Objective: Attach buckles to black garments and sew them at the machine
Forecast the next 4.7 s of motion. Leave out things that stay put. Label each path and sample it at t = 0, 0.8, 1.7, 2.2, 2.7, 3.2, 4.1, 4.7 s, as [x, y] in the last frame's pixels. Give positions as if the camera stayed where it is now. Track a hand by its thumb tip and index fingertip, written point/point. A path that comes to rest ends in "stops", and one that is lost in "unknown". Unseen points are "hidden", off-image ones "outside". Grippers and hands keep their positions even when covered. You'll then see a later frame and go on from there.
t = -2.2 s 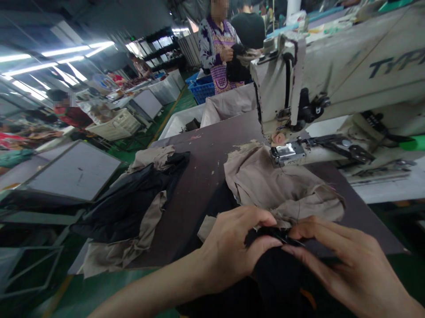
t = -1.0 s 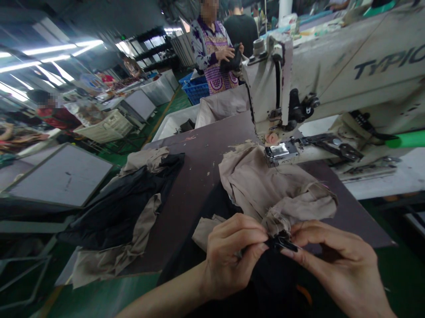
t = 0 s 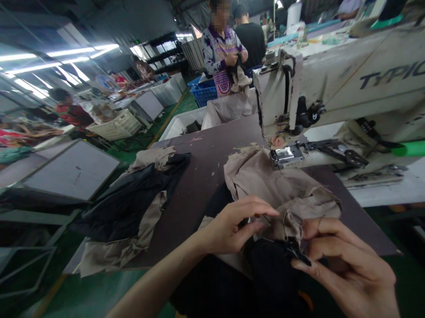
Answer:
black garment with beige lining: [269, 244] [267, 237] [267, 234] [269, 237] [268, 235] [267, 237] stops
left hand: [265, 228]/[280, 221] [282, 259]/[280, 236] [276, 235]/[271, 231] [266, 240]/[272, 242] [270, 233]/[271, 230] [272, 240]/[272, 237] [274, 232]/[272, 233] [265, 235]/[266, 233]
right hand: [298, 263]/[312, 268] [299, 253]/[307, 254] [293, 245]/[304, 247] [291, 250]/[298, 252] [286, 242]/[288, 237] [285, 248]/[289, 241] [287, 241]/[288, 238] [279, 249]/[286, 236]

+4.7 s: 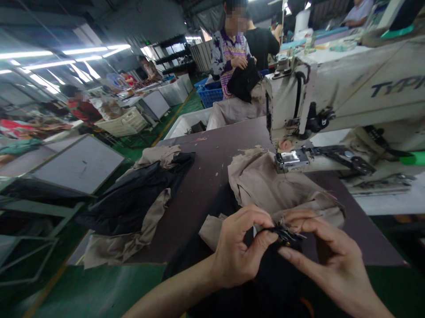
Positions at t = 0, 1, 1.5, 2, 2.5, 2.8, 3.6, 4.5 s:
left hand: [272, 236]/[273, 234] [273, 254]/[277, 249] [275, 241]/[284, 237] [288, 251]/[293, 240] [286, 239]/[282, 235] [284, 250]/[273, 251] [278, 246]/[275, 251] [281, 258]/[281, 250]
right hand: [285, 251]/[292, 238] [284, 245]/[288, 234] [283, 244]/[288, 233] [289, 242]/[291, 229] [283, 248]/[291, 233] [282, 266]/[296, 236] [291, 253]/[298, 242] [292, 248]/[300, 249]

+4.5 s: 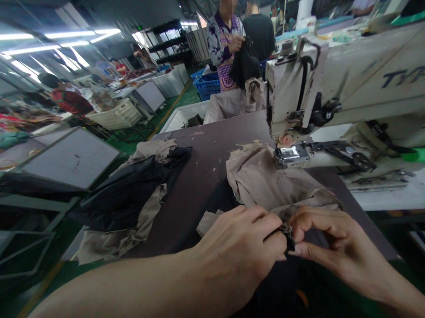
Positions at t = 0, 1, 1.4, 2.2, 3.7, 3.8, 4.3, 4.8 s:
left hand: [280, 257]/[280, 249] [289, 244]/[284, 244] [289, 247]/[284, 246] [289, 266]/[294, 251] [285, 232]/[290, 237] [285, 231]/[289, 236] stops
right hand: [291, 247]/[300, 248] [294, 241]/[301, 240] [297, 244]/[304, 240] [299, 242]/[304, 241] [294, 235]/[296, 234] [294, 235]/[296, 232] [295, 238]/[299, 232] [297, 234]/[300, 233]

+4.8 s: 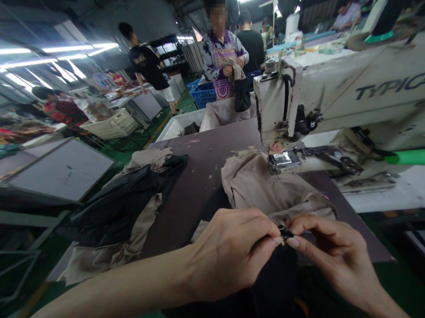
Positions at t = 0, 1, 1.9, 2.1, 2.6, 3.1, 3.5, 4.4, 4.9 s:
black garment with beige lining: [267, 242] [266, 241] [265, 238] [265, 237] [266, 237] [265, 236] [264, 235] [257, 234] outside
left hand: [275, 239]/[279, 240] [275, 238]/[275, 236] [278, 242]/[278, 238] [274, 238]/[276, 235] [278, 237]/[276, 234] [277, 238]/[274, 234] [274, 245]/[272, 223] [269, 250]/[264, 243] [144, 208]/[157, 213]
right hand: [290, 241]/[292, 239] [286, 243]/[292, 236] [286, 243]/[293, 243] [283, 243]/[288, 239] [285, 241]/[287, 242] [284, 241]/[290, 244] [290, 235]/[293, 235] [295, 234]/[301, 238] [167, 211]/[183, 219]

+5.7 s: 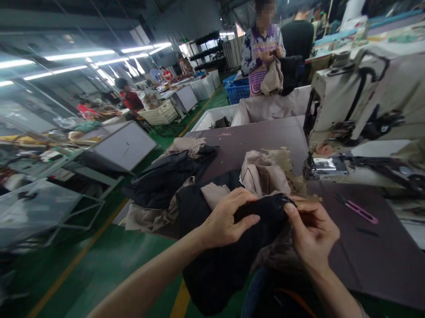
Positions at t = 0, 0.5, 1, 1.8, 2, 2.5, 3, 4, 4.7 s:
black garment with beige lining: [242, 230] [242, 226] [236, 227] [239, 223] [236, 223] [236, 221] [237, 216] [233, 212] hidden
left hand: [255, 214]/[259, 204] [258, 229]/[256, 215] [262, 224]/[255, 219] [242, 197]/[251, 194] [262, 204]/[266, 201] [270, 204]/[268, 205] [277, 217]/[276, 207] [264, 237]/[263, 228] [255, 211]/[273, 213]
right hand: [289, 209]/[293, 211] [290, 211]/[295, 214] [275, 204]/[277, 210] [288, 209]/[293, 212] [286, 210]/[291, 212] [283, 213]/[287, 215] [280, 217]/[283, 217] [283, 245]/[275, 235] unknown

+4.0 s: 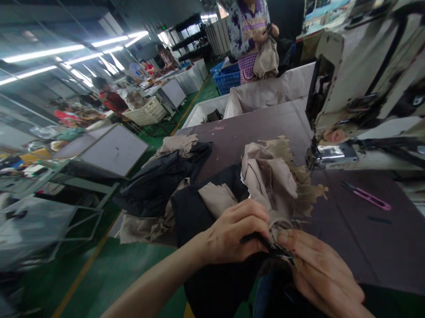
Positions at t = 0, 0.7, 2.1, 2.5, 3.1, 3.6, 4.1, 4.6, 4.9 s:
black garment with beige lining: [234, 221] hidden [237, 213] [245, 208] [244, 211] [244, 211] [243, 212] [239, 212] [239, 212]
left hand: [273, 250]/[271, 240] [260, 218]/[281, 220] [255, 148]/[253, 143] [260, 189]/[270, 190] [267, 227]/[277, 236] [253, 200]/[256, 204] [269, 212]/[276, 217] [281, 218]/[279, 214] [280, 221]/[276, 215]

